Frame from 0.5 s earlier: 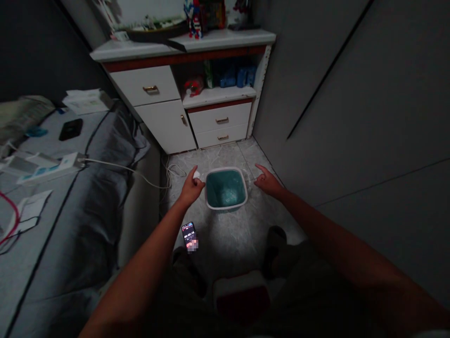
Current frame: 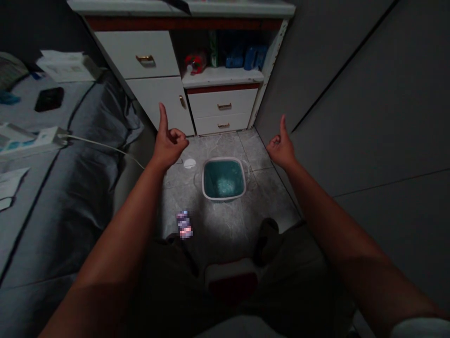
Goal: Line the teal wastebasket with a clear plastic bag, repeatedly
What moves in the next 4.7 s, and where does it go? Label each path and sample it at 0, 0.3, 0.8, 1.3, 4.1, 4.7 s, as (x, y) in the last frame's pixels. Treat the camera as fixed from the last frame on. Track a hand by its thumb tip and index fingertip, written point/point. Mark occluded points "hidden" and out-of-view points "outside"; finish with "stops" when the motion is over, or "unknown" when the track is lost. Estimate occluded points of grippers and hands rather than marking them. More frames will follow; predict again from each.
white hinged wastebasket rim: (224, 178) (224, 178) (224, 178) (224, 178) (222, 139) (222, 139)
left hand: (189, 138)/(163, 102) (186, 138)/(173, 111) (204, 187)/(200, 188) (200, 203)/(200, 201) (182, 186)/(185, 182) (160, 154)/(164, 146)
right hand: (266, 139)/(281, 112) (259, 142)/(268, 118) (239, 187)/(240, 186) (242, 199)/(236, 194) (261, 173)/(259, 175) (282, 140)/(272, 136)

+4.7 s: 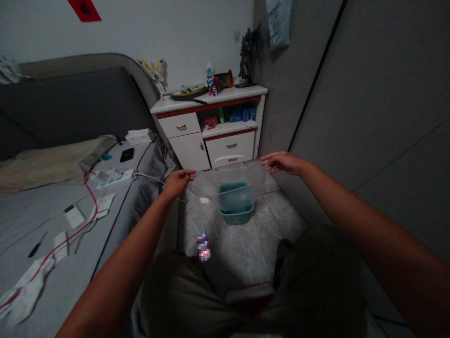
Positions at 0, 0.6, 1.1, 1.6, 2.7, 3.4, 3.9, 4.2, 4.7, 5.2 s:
clear plastic bag: (229, 189) (231, 189) (233, 204) (237, 222) (237, 228) (237, 234) stops
white hinged wastebasket rim: (230, 167) (230, 167) (230, 167) (230, 167) (230, 167) (230, 166) (232, 184) (234, 194) stops
left hand: (195, 176)/(196, 173) (171, 188)/(179, 179) (173, 185)/(180, 174) (201, 196)/(204, 193) (210, 199)/(208, 197) (206, 196)/(206, 192) (208, 198)/(208, 194) (215, 203)/(217, 199) (224, 214)/(221, 217) (206, 164)/(205, 179)
right hand: (266, 162)/(260, 161) (288, 176)/(283, 177) (289, 185)/(290, 189) (272, 200)/(274, 201) (262, 199)/(262, 196) (247, 167)/(250, 160) (252, 181)/(250, 182) (252, 201)/(253, 202) (250, 216)/(253, 220) (253, 162)/(259, 176)

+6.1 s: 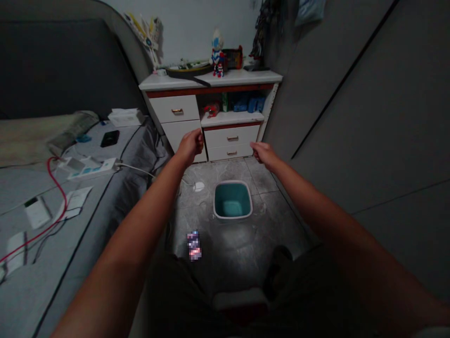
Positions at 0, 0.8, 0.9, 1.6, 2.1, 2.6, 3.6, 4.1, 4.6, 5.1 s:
clear plastic bag: (233, 238) (233, 238) (233, 238) (233, 238) (229, 231) (229, 231) (232, 229) (232, 226) (233, 223) (242, 205)
white hinged wastebasket rim: (233, 199) (232, 199) (233, 199) (231, 190) (230, 169) stops
left hand: (202, 125)/(199, 138) (206, 203)/(205, 193) (207, 204)/(206, 194) (203, 209)/(206, 197) (205, 205)/(209, 200) (209, 206)/(210, 201) (201, 194)/(193, 199) unknown
right hand: (249, 140)/(256, 152) (240, 215)/(239, 216) (240, 215)/(239, 216) (247, 199)/(242, 198) (243, 159)/(240, 158) (245, 160)/(242, 154) (268, 197)/(270, 199) unknown

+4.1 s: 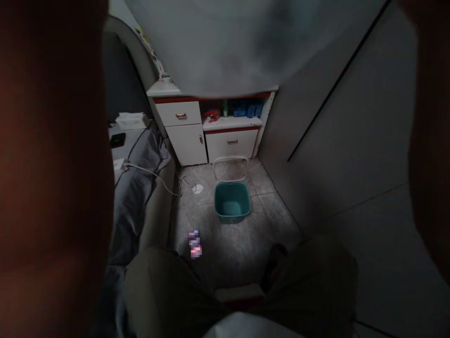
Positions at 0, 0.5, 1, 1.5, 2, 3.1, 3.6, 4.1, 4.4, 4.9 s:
clear plastic bag: (232, 220) (233, 216) (242, 201) (239, 185) (237, 193) (229, 190) (231, 197) (231, 201) stops

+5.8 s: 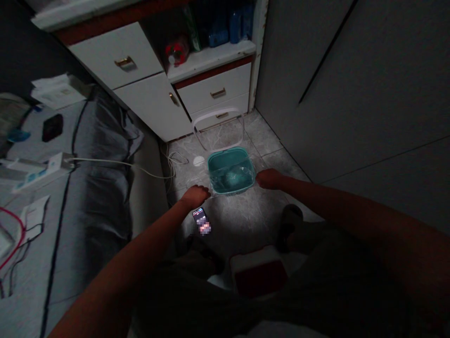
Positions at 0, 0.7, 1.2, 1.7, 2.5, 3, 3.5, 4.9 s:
left hand: (204, 198)/(205, 201) (207, 171)/(204, 168) (204, 164)/(204, 166) (208, 158)/(207, 163) (208, 157)/(208, 159) (209, 156)/(208, 160) (212, 155)/(210, 160) (197, 145)/(194, 139)
right hand: (259, 182)/(260, 183) (250, 159)/(247, 152) (246, 151)/(247, 153) (247, 148)/(245, 150) (245, 152)/(244, 150) stops

